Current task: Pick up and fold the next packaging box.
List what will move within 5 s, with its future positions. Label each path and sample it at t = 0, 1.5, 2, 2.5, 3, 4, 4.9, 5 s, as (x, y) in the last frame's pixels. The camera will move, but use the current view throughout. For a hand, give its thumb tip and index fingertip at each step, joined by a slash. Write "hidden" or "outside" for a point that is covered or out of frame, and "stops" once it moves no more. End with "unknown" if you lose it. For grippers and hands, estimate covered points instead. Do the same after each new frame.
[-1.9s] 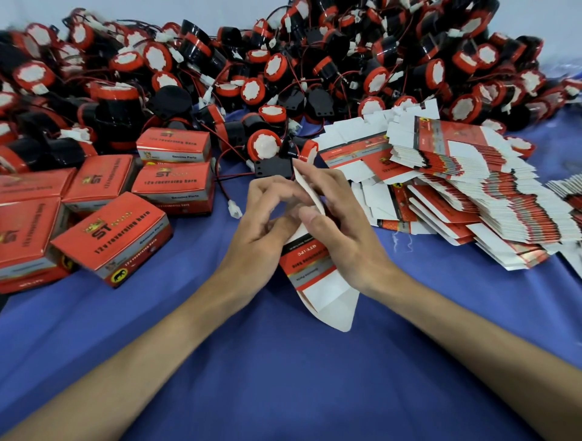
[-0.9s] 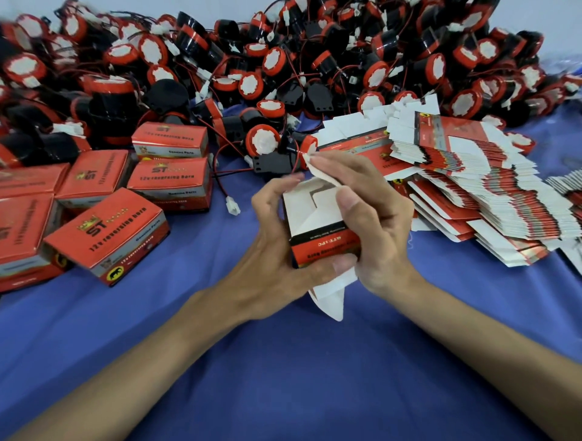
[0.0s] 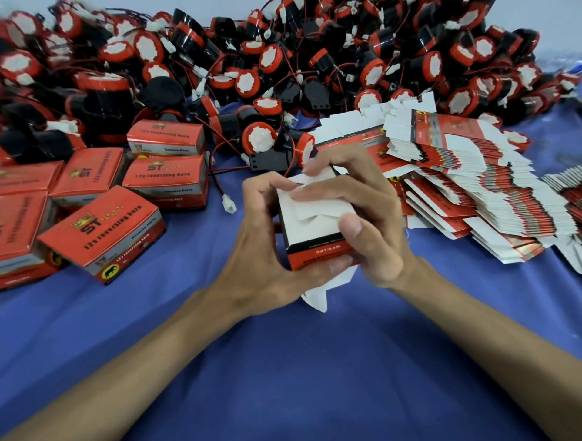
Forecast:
red and white packaging box: (316, 227) (316, 226) (314, 223) (302, 206) (311, 195) (253, 185) (265, 184) (265, 183)
black and red wired headlamp: (271, 162) (271, 162) (271, 162) (271, 162) (271, 162) hidden (374, 141) (388, 130)
left hand: (343, 252)/(297, 187) (341, 253)/(308, 212) (346, 250)/(298, 185) (341, 229)/(285, 161) (311, 217)/(288, 159) (222, 177)/(225, 164) (263, 179)/(233, 167) (262, 177)/(232, 165)
right hand: (322, 186)/(291, 182) (328, 200)/(310, 193) (324, 197)/(296, 168) (312, 203)/(307, 141) (315, 197)/(335, 130) (286, 192)/(277, 150) (353, 159)/(393, 123) (370, 145)/(399, 111)

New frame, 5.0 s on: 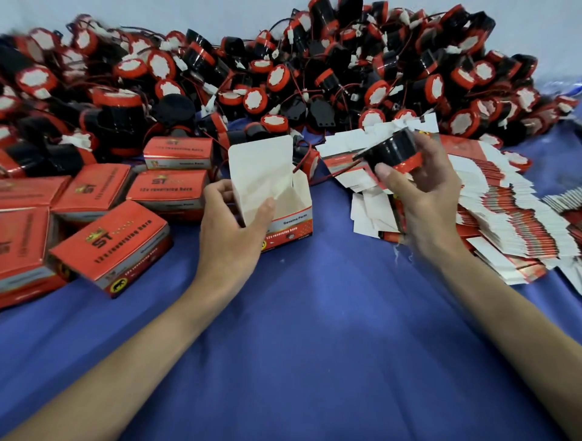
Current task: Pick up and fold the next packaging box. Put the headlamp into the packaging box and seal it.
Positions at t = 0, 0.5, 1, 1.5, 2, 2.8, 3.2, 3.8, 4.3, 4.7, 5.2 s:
red and white packaging box: (273, 200) (287, 209) (281, 215) (303, 262) (308, 245) (315, 230) (300, 216) (290, 229) (298, 235) (273, 211) (292, 223)
black and red wired headlamp: (395, 153) (322, 206) (332, 200) (311, 225) (296, 220) (306, 231) (285, 226) (269, 234) (279, 237) (258, 219) (281, 231)
black and red wired headlamp: (306, 161) hidden hidden hidden hidden hidden hidden hidden (340, 195) stops
left hand: (270, 195)/(241, 182) (294, 209)/(278, 178) (274, 216)/(253, 201) (286, 222)/(286, 201) (289, 244)/(302, 194) (319, 236)/(304, 210) (304, 228)/(277, 195) (286, 219)/(267, 184) (298, 233)/(268, 197) (281, 213)/(252, 181) (309, 229)/(288, 185)
right hand: (375, 166)/(404, 133) (318, 218)/(319, 171) (329, 211)/(340, 151) (322, 224)/(284, 192) (311, 225)/(293, 205) (364, 245)/(340, 180) (358, 210)/(372, 214) (342, 193)/(317, 199) (390, 156)/(366, 148) (355, 202)/(347, 209) (317, 206)/(307, 178)

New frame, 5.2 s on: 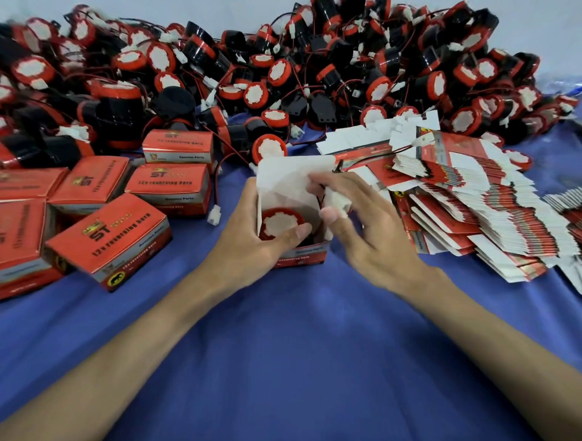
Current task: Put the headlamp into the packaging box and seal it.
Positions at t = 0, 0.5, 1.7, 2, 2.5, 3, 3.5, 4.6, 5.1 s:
red and white packaging box: (293, 218) (290, 219) (297, 219) (297, 218) (304, 225) (304, 221) (305, 224) (304, 229) (298, 239)
black and red wired headlamp: (282, 225) (289, 223) hidden hidden hidden hidden hidden (310, 238) (306, 250)
left hand: (310, 224)/(289, 180) (308, 230)/(297, 192) (316, 246)/(306, 204) (299, 245)/(304, 198) (288, 249)/(304, 205) (304, 223)/(312, 197) (299, 220)/(313, 199) (311, 221)/(303, 195) (308, 222)/(303, 209)
right hand: (318, 201)/(309, 173) (302, 210)/(298, 186) (282, 210)/(284, 212) (290, 219)/(277, 233) (294, 226)/(276, 210) (295, 224)/(296, 253) (290, 244)/(292, 233) (351, 196)/(341, 193) (342, 199)/(340, 174)

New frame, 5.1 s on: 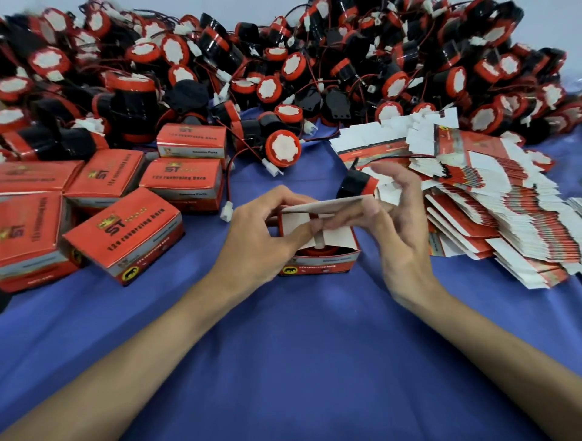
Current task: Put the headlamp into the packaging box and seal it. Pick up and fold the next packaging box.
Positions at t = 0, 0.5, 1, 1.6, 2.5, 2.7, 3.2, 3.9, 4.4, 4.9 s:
red and white packaging box: (318, 241) (325, 235) (321, 237) (329, 230) (186, 239) stops
red and white packaging box: (469, 147) (469, 147) (469, 147) (469, 147) (463, 152) (464, 148) (325, 201) (332, 210) (342, 234) (317, 240)
left hand: (323, 222)/(318, 208) (327, 229)/(320, 196) (316, 233)/(319, 197) (327, 253)/(319, 205) (296, 244)/(291, 246) (298, 241)/(294, 246) (257, 192)/(289, 162) (305, 227)/(324, 197) (315, 247)/(331, 216) (301, 247)/(323, 223)
right hand: (360, 199)/(358, 173) (332, 234)/(326, 197) (329, 226)/(325, 195) (329, 241)/(316, 210) (449, 175)/(451, 168) (466, 159)/(455, 158) (358, 223)/(335, 216) (329, 243)/(321, 184) (305, 295)/(299, 198) (304, 320)/(316, 183)

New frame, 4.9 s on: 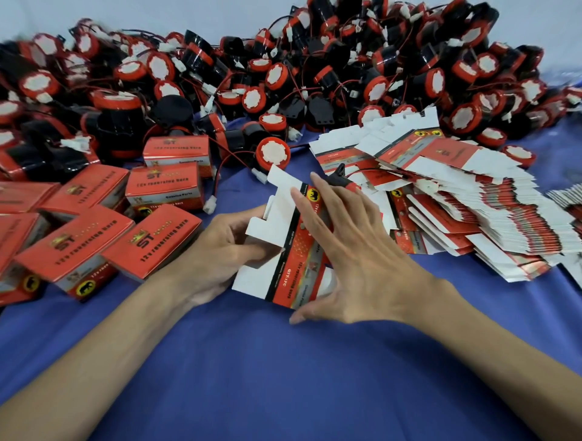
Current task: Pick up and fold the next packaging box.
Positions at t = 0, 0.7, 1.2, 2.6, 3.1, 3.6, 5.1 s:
red and white packaging box: (296, 244) (299, 215) (294, 244) (308, 247) (308, 254) (312, 256) (317, 248)
left hand: (282, 252)/(302, 227) (221, 172)/(266, 167) (272, 216)/(274, 198) (300, 237)/(286, 201) (305, 239)/(281, 187) (302, 237)/(293, 176) (304, 243)/(332, 234)
right hand: (286, 322)/(292, 189) (295, 257)/(309, 171) (286, 286)/(280, 186) (298, 255)/(303, 237) (295, 255)/(303, 238) (293, 258)/(289, 220) (299, 270)/(312, 206)

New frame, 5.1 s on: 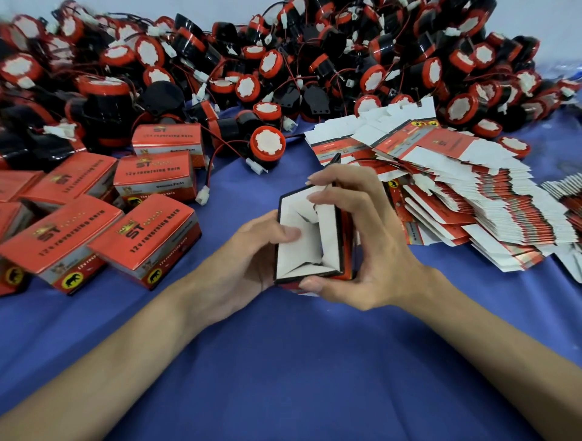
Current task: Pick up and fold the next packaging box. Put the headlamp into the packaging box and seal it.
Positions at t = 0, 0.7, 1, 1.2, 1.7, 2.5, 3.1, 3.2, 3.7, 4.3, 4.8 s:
red and white packaging box: (314, 236) (296, 245) (291, 245) (280, 244) (278, 198) (276, 198) (288, 207) (285, 211) (304, 234) (310, 218) (312, 222)
black and red wired headlamp: (338, 179) (338, 179) (338, 179) (338, 179) (338, 179) (336, 183) (354, 184) (333, 210) (301, 205) (297, 233) (300, 232)
left hand: (300, 233)/(329, 224) (302, 236)/(319, 219) (286, 223)/(311, 203) (298, 212)/(333, 203) (301, 213)/(258, 146) (282, 214)/(249, 171) (287, 222)/(272, 179) (294, 226)/(279, 179) (313, 243)/(294, 174) (310, 252)/(300, 200) (305, 227)/(295, 196)
right hand: (296, 260)/(308, 194) (274, 270)/(277, 210) (271, 279)/(274, 192) (267, 280)/(269, 193) (298, 241)/(300, 166) (327, 197)/(336, 168) (338, 191)/(362, 153) (315, 220)/(345, 168) (283, 227)/(294, 161) (301, 233)/(323, 243) (350, 174)/(360, 134)

